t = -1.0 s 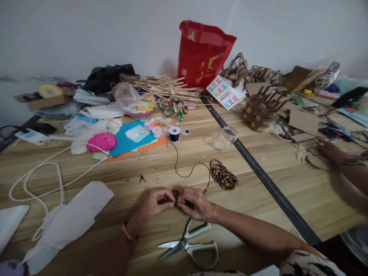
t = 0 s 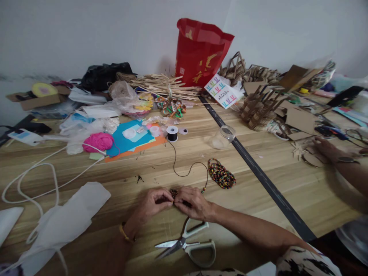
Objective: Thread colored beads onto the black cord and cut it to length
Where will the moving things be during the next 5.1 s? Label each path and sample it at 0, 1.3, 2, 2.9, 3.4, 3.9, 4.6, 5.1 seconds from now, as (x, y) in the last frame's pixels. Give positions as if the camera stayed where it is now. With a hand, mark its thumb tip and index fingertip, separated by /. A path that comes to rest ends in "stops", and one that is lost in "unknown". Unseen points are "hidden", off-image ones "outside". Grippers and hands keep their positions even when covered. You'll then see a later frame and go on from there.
left hand: (172, 204)/(172, 204) (175, 204)/(173, 207) (173, 206)/(168, 207) (173, 204)/(171, 206) (172, 204)/(172, 205) (171, 201)/(170, 203) (167, 194)/(168, 197) (175, 201)/(182, 186)
right hand: (176, 204)/(177, 206) (175, 208)/(177, 207) (174, 216)/(178, 206) (176, 208)/(175, 208) (176, 208)/(174, 208) (176, 204)/(175, 206) (180, 196)/(181, 198) (182, 190)/(183, 192)

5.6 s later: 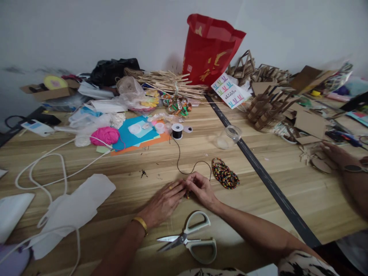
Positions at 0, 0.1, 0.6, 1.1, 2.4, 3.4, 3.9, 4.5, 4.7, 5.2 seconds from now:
left hand: (180, 199)/(190, 190) (179, 200)/(189, 191) (179, 200)/(191, 194) (177, 192)/(185, 189) (178, 190)/(179, 192) (179, 191)/(178, 196) (168, 185)/(168, 189) (170, 191)/(173, 191) stops
right hand: (187, 182)/(188, 184) (187, 182)/(188, 184) (187, 181)/(188, 183) (186, 183)/(186, 186) (181, 192)/(179, 194) (181, 195)/(180, 196) (185, 188)/(185, 191) (184, 188)/(185, 192) (184, 188)/(184, 191) (185, 185)/(185, 188)

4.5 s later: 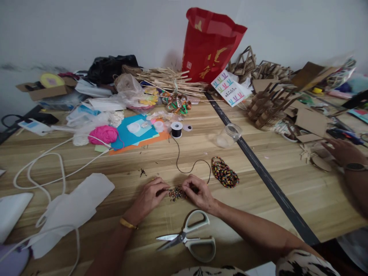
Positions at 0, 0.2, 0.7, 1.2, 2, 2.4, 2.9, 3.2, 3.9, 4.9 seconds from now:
black cord with threaded beads: (208, 182) (208, 183) (209, 182) (209, 173) (209, 173) (207, 183) stops
left hand: (169, 190)/(172, 190) (171, 190)/(173, 191) (171, 191)/(173, 192) (170, 188)/(171, 191) (169, 189)/(168, 187) (174, 197)/(174, 196) (176, 199)/(174, 198) stops
right hand: (183, 187)/(184, 191) (183, 187)/(183, 191) (184, 184)/(185, 187) (193, 179)/(194, 181) (194, 183)/(194, 186) (183, 198)/(182, 200) stops

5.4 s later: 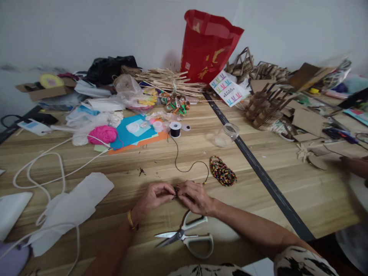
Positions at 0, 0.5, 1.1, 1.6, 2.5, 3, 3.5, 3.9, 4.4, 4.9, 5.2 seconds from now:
left hand: (175, 198)/(174, 197) (176, 198)/(174, 197) (176, 198)/(175, 198) (177, 198)/(175, 198) (177, 199)/(175, 197) (176, 199)/(175, 197) (176, 198)/(174, 195) (174, 196)/(173, 193) (169, 188)/(169, 189) stops
right hand: (180, 197)/(179, 199) (180, 197)/(180, 199) (180, 197)/(179, 198) (180, 197)/(179, 198) (180, 198)/(179, 199) (179, 198)/(178, 199) (179, 199)/(176, 198) (177, 205)/(177, 195) (178, 208)/(178, 208) (177, 211)/(174, 210) (178, 199)/(177, 202)

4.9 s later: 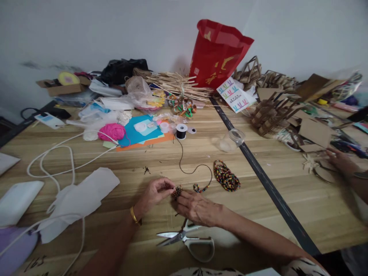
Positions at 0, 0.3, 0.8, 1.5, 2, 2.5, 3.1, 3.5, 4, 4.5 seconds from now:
left hand: (176, 191)/(174, 189) (175, 190)/(173, 190) (179, 193)/(178, 193) (179, 192)/(178, 197) (177, 191)/(176, 193) stops
right hand: (180, 211)/(177, 210) (182, 199)/(181, 202) (183, 193)/(180, 194) (181, 194)/(180, 195) (184, 190)/(182, 192) (184, 193)/(182, 195) stops

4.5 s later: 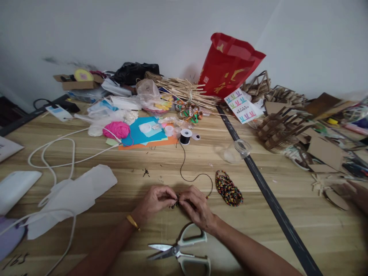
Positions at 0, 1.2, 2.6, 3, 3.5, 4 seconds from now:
left hand: (176, 202)/(176, 202) (176, 202)/(176, 202) (176, 203)/(175, 201) (178, 205)/(174, 204) (179, 204)/(174, 204) (174, 197)/(172, 189)
right hand: (182, 202)/(179, 204) (182, 202)/(179, 203) (179, 205)/(180, 204) (179, 207)/(180, 206) (178, 208)/(178, 206) (185, 210)/(188, 211)

